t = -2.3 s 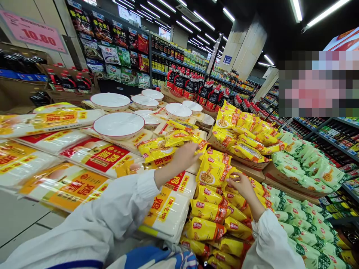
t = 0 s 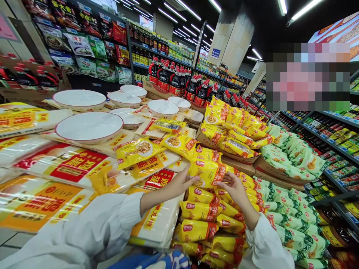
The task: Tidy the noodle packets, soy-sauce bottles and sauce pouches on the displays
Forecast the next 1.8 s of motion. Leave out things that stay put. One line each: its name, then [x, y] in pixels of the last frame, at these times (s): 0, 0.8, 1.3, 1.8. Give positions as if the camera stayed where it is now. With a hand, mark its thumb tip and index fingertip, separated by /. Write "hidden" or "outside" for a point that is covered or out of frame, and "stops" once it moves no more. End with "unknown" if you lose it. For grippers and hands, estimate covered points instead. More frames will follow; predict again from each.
yellow noodle packet: [209, 173] [241, 170] [233, 160] [233, 161]
left hand: [199, 176]/[201, 166] [153, 170]/[153, 151] [125, 160]/[122, 151] [141, 162]/[132, 149]
right hand: [216, 183]/[221, 179] [249, 171]/[254, 173] [236, 163]/[240, 162] [237, 163]/[241, 159]

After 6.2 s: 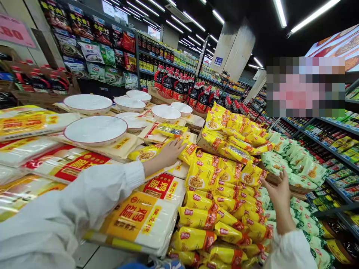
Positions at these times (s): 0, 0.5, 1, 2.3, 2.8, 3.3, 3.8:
yellow noodle packet: [185, 150] [222, 198] [239, 230] [233, 179] stops
yellow noodle packet: [170, 131] [170, 131] [170, 131] [170, 131] [166, 132] [196, 155] [255, 245]
left hand: [178, 157]/[186, 145] [205, 193]/[226, 186] [235, 229]/[242, 212] [225, 168]/[227, 159] [160, 132]/[165, 132] [187, 149]/[184, 151] [259, 230]/[252, 231]
right hand: [260, 179]/[282, 170] [236, 244]/[234, 215] [236, 241]/[238, 235] unknown

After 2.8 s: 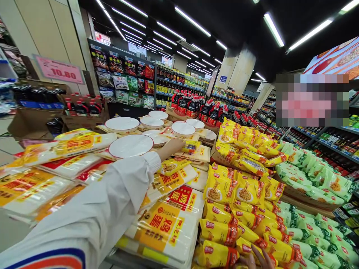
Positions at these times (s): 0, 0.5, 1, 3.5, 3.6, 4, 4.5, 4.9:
yellow noodle packet: [184, 146] [215, 167] [281, 261] hidden hidden hidden hidden hidden
yellow noodle packet: [172, 167] [172, 167] [172, 167] [234, 264] [237, 268] [261, 205] [252, 195] [250, 196]
left hand: [179, 147]/[183, 147] [207, 162]/[205, 164] [285, 244]/[277, 245] [205, 267]/[224, 260] outside [207, 246]/[220, 237] [207, 239]/[217, 230] [215, 227]/[222, 216]

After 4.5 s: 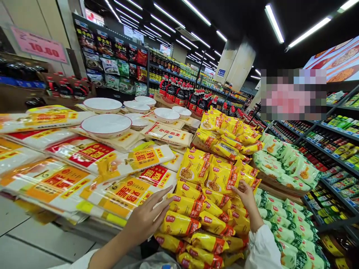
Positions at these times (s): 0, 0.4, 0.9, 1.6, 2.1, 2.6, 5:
left hand: [164, 204]/[175, 198] [176, 196]/[184, 187] [198, 181]/[203, 161] [209, 153]/[212, 145] [224, 145]/[230, 144] [208, 118]/[208, 114] [222, 239]/[219, 222]
right hand: [232, 187]/[237, 184] [227, 188]/[232, 188] [219, 182]/[218, 170] [223, 195]/[222, 177] [240, 203]/[238, 185] [242, 153]/[241, 146] [243, 243]/[244, 229]

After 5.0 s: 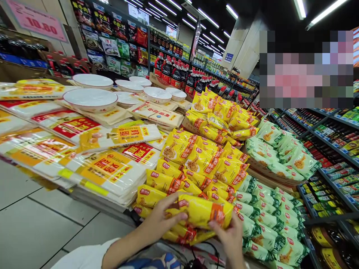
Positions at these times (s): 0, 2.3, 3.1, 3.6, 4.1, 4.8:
right hand: [211, 219]/[217, 207] [238, 223]/[255, 214] [239, 194]/[241, 196] [240, 195]/[241, 197] [213, 196]/[227, 185] [230, 223]/[250, 221]

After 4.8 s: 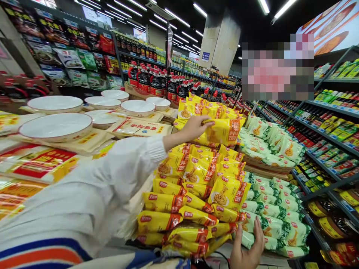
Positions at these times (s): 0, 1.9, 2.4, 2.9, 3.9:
yellow noodle packet: [222, 131] [200, 181] [200, 181] [200, 181] hidden
yellow noodle packet: hidden [229, 137] [232, 122] [209, 164] [200, 180]
left hand: [213, 124]/[211, 126] [219, 146]/[218, 138] [227, 132]/[229, 131] [196, 141]/[200, 142] [168, 171]/[172, 158]
right hand: [240, 227]/[258, 221] [227, 221]/[242, 209] unknown

